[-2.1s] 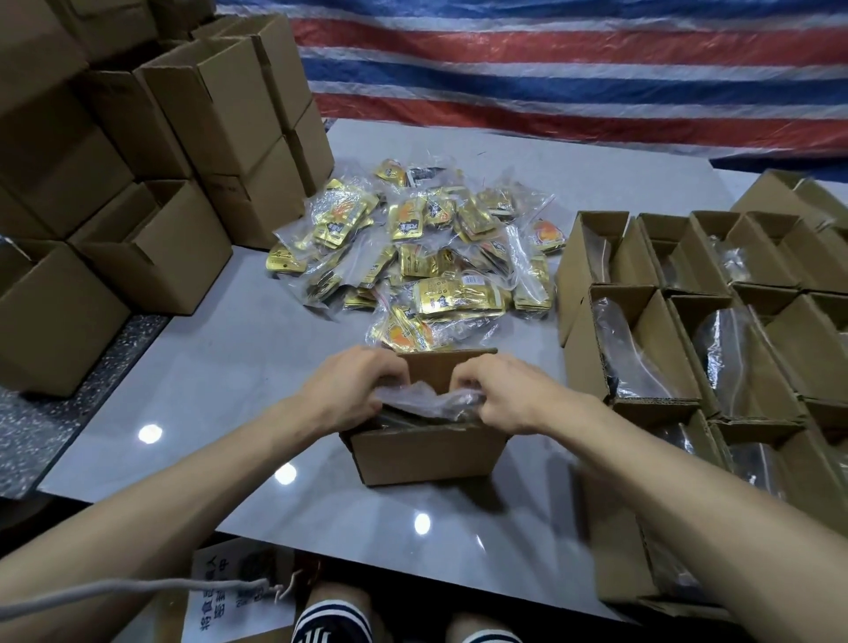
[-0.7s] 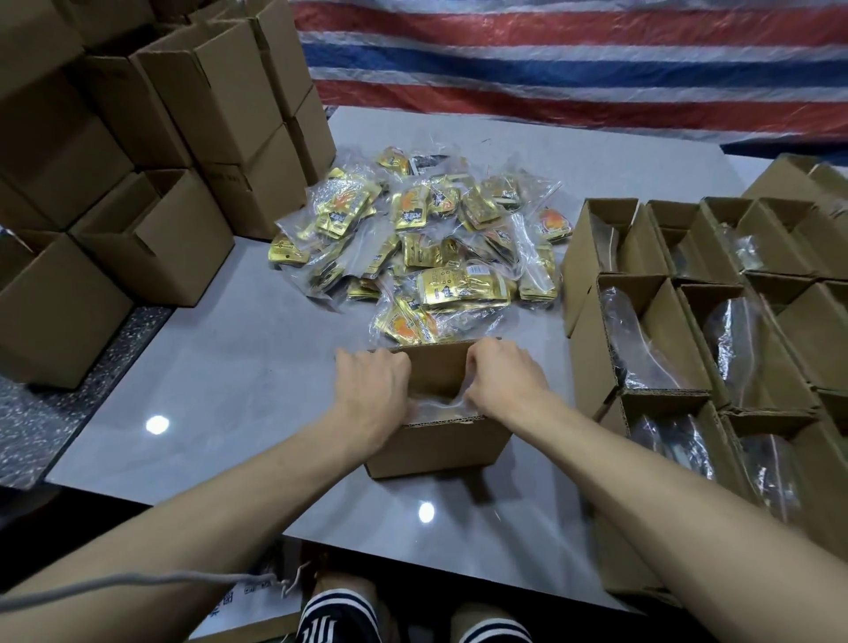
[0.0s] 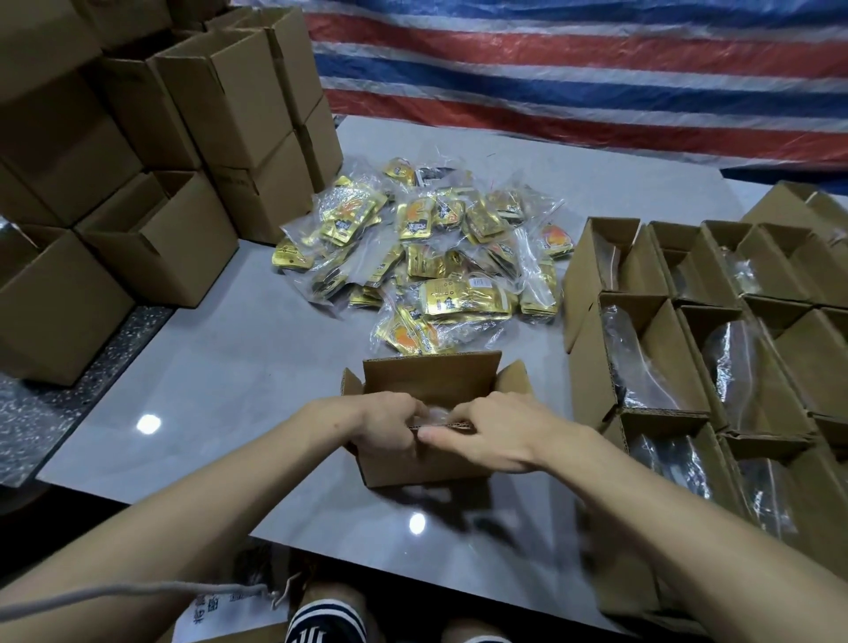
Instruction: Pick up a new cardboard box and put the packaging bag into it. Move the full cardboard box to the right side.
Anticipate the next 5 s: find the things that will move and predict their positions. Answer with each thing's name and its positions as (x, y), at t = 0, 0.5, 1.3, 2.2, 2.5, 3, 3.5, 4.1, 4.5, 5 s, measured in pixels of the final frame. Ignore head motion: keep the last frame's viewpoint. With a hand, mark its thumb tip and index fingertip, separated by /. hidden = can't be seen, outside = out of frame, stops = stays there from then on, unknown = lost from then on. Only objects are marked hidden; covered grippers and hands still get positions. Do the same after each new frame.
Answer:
small open cardboard box: (431, 424) (441, 415) (488, 442) (815, 347) outside outside outside outside outside outside
clear zip bag of gold packets: (435, 418) (433, 405) (481, 452) (726, 342) outside outside outside outside outside hidden
left hand: (420, 457)/(429, 423) (410, 437)/(434, 420) (443, 398)/(420, 353) (672, 277)/(705, 286) outside/(832, 363) outside/(785, 597) (821, 639)/(777, 588) outside/(826, 498) (833, 485)/(795, 460) (657, 348)/(641, 320)
right hand: (419, 430)/(451, 438) (427, 441)/(456, 450) (529, 439)/(525, 427) (783, 340)/(767, 325) outside outside outside outside outside (829, 323)/(815, 305)

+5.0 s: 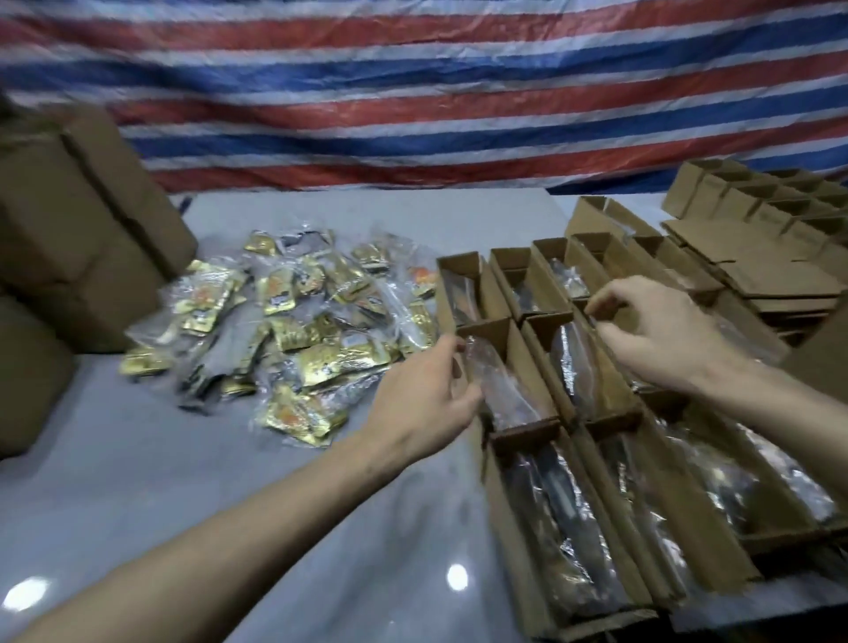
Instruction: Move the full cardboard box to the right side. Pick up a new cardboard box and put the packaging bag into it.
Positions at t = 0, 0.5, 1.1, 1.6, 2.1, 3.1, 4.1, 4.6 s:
small open cardboard box: (26, 378) (26, 378) outside (63, 441) (276, 468) (309, 494) (337, 491) (329, 485)
clear zip bag of gold packets: (299, 414) (299, 414) (299, 414) (299, 414) (299, 414) (299, 414) (314, 402) (316, 343)
left hand: (488, 381)/(474, 356) (93, 384)/(81, 365) outside (32, 473)/(54, 475) (235, 537)/(227, 546) (251, 571)/(239, 523) (256, 564)/(235, 509) (256, 563)/(238, 506)
right hand: (606, 325)/(593, 313) (313, 426)/(292, 421) (281, 422)/(256, 421) (304, 437)/(281, 435) (343, 473)/(316, 443) (295, 420)/(295, 419) (273, 389)/(268, 388) (299, 297)/(286, 293)

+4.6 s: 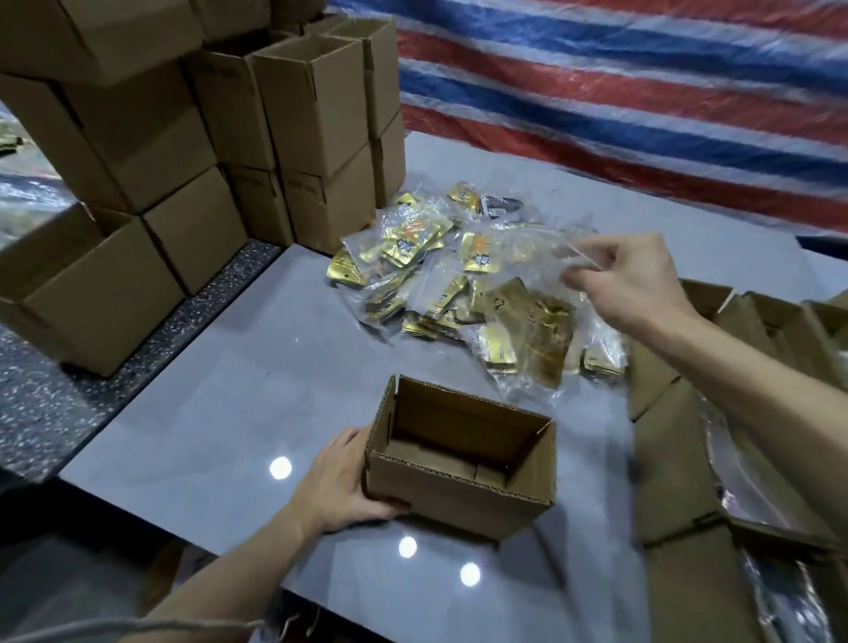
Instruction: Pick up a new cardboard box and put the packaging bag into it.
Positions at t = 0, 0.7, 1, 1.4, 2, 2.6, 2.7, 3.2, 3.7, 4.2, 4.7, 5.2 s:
clear zip bag of gold packets: (533, 322) (514, 358) (513, 386) (502, 399) (445, 387) (475, 434) (471, 428) (440, 441) (418, 446) (420, 448) (442, 447) (442, 447)
right hand: (565, 271)/(554, 263) (626, 267)/(596, 253) (587, 327)/(565, 319) (556, 338)/(539, 333) (524, 328)/(494, 314) (506, 407)/(509, 419) (505, 394)/(527, 415) (481, 428)/(453, 424) (413, 431)/(402, 450) (406, 424)/(407, 474) (537, 295)/(527, 308) (522, 375)/(507, 315)

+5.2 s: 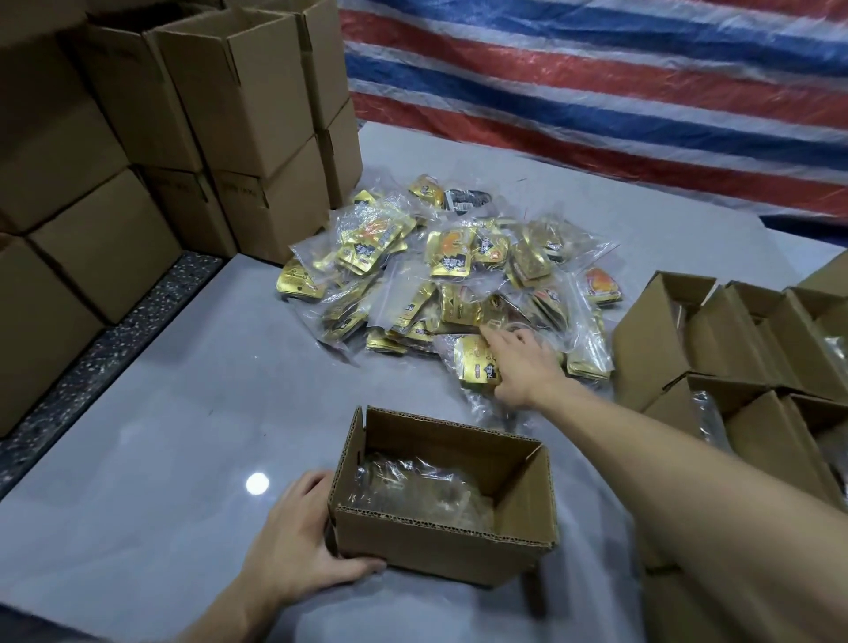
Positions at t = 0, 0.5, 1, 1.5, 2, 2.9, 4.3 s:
clear zip bag of gold packets: (493, 362) (529, 394) (514, 425) (542, 463) (536, 369) (514, 411) (403, 485)
right hand: (503, 389)/(482, 323) (501, 403)/(523, 368) (511, 456)/(515, 442) (476, 405)/(469, 394) (567, 338)/(596, 336) (644, 275)/(686, 271) (477, 518)/(444, 525)

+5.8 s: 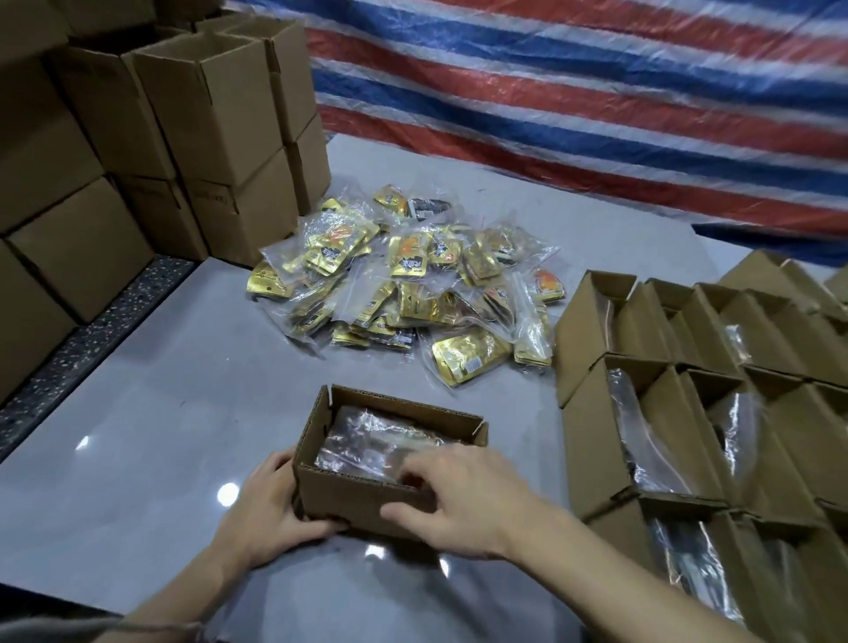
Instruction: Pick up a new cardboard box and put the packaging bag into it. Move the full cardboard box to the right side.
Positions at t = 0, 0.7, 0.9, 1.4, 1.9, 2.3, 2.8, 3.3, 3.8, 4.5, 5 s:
small open cardboard box: (388, 464) (527, 499) (686, 487) outside outside outside outside outside outside outside hidden
clear zip bag of gold packets: (375, 447) (557, 481) (741, 448) outside outside outside outside outside outside outside hidden
left hand: (342, 527)/(339, 466) (441, 425)/(419, 438) (479, 332)/(478, 328) outside outside outside/(838, 526) outside/(839, 538) (835, 573)/(783, 528) (847, 582)/(788, 538) (795, 461)/(754, 467) (181, 306)/(177, 287)
right hand: (377, 503)/(399, 483) (516, 566)/(534, 548) (656, 576)/(696, 547) outside outside outside outside outside outside outside (431, 373)/(425, 369)

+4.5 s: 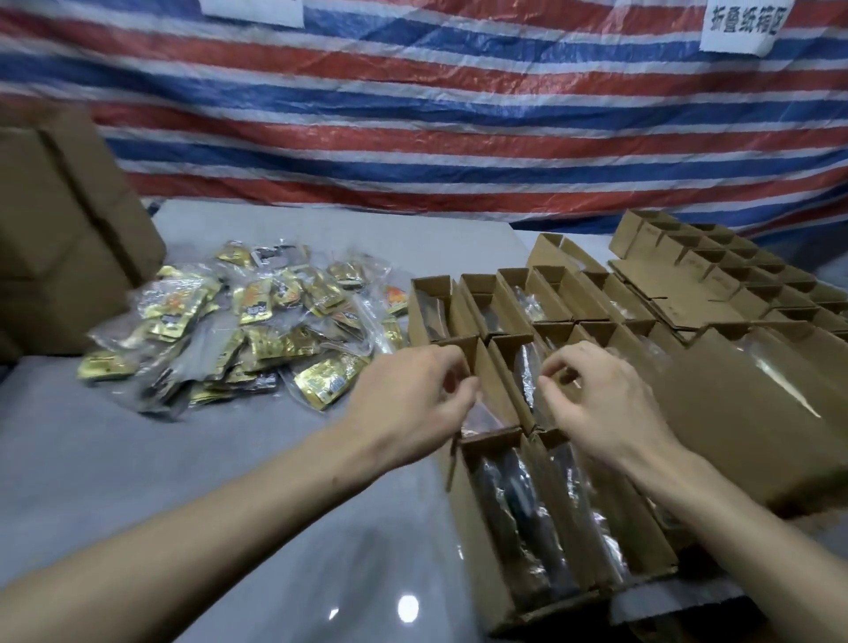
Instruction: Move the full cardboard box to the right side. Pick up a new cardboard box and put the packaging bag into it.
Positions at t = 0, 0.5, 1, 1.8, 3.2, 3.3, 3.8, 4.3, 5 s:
small open cardboard box: hidden outside outside (188, 443) (262, 470) (266, 471) (263, 470) (263, 472) (267, 482)
clear zip bag of gold packets: (387, 334) (387, 334) (387, 334) (387, 334) (384, 345) (387, 347) (400, 358) (374, 348) (230, 377)
left hand: (483, 377)/(471, 389) outside outside (185, 522)/(191, 515) (242, 559)/(234, 496) (243, 560)/(236, 502) (242, 557)/(233, 493) (242, 560)/(237, 496) (244, 559)/(235, 520)
right hand: (546, 382)/(546, 381) (242, 396)/(229, 393) (255, 411)/(241, 410) (293, 455)/(281, 421) (357, 338)/(361, 332) (362, 346)/(366, 350) (374, 333)/(387, 311) (356, 288)/(359, 292) (236, 287)/(224, 281)

